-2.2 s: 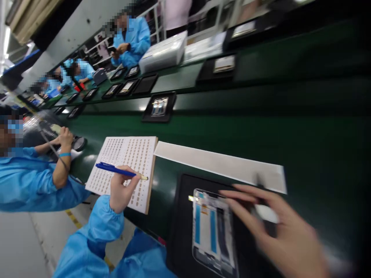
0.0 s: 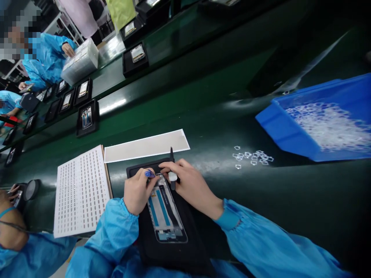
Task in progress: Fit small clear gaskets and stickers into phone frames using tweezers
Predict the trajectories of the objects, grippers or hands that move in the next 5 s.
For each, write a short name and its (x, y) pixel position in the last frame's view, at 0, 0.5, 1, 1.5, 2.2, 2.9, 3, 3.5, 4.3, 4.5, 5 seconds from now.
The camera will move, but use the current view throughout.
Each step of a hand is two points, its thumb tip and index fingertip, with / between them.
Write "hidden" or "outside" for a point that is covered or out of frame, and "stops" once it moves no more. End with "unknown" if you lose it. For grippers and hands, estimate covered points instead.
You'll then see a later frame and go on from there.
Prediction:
blue pen tool with yellow tip: (150, 175) (116, 184) (163, 205) (189, 169) (192, 159) (192, 158) (192, 159) (189, 157) (145, 175) (154, 170) (157, 168)
black tweezers with white wrap: (172, 171) (172, 173) (216, 152) (215, 130) (211, 129) (210, 129) (210, 129) (225, 127) (179, 174) stops
tiny pale sticker: hidden hidden hidden hidden hidden hidden hidden (190, 135) (161, 181) (160, 180) hidden
left hand: (156, 176)/(153, 173) (131, 174)/(136, 176) (145, 186)/(156, 180) (169, 155)/(178, 149) (172, 151)/(186, 143) (172, 151)/(186, 143) (172, 152)/(185, 144) (170, 152)/(183, 142) (144, 175)/(148, 176) (151, 174)/(153, 178) (153, 175)/(154, 178)
right hand: (175, 178)/(158, 167) (168, 175)/(157, 169) (202, 145)/(195, 138) (194, 129)/(198, 131) (191, 129)/(198, 132) (192, 129)/(198, 132) (192, 130)/(198, 132) (205, 124)/(212, 127) (158, 174)/(168, 178) stops

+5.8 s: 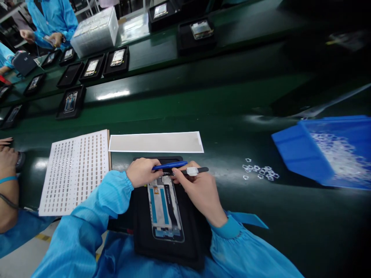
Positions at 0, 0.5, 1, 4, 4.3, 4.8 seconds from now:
black tray with phone frame: (165, 212) (165, 212) (165, 212) (134, 81) (140, 80) (140, 80)
blue pen tool with yellow tip: (169, 166) (171, 167) (170, 167) (138, 91) (155, 84) (167, 82)
left hand: (161, 172)/(160, 172) (161, 172)/(160, 171) (161, 172)/(160, 171) (146, 91)/(132, 84) (164, 85)/(149, 77) (175, 86)/(167, 81)
right hand: (173, 167)/(177, 175) (174, 170)/(177, 176) (173, 171)/(176, 178) outside outside outside

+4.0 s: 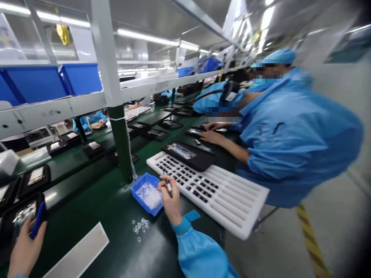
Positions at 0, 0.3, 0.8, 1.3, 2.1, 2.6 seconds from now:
blue pen tool with yellow tip: (38, 220) (54, 206) (64, 200) (103, 181) (118, 175) (118, 177)
left hand: (45, 217)/(32, 214) (60, 205)/(50, 201) (69, 203)/(66, 198) (102, 185)/(103, 182) (117, 179)/(116, 172) (116, 182)/(115, 178)
right hand: (163, 186)/(161, 179) (155, 189)/(152, 185) (156, 187)/(156, 184) (134, 242)/(123, 225) unknown

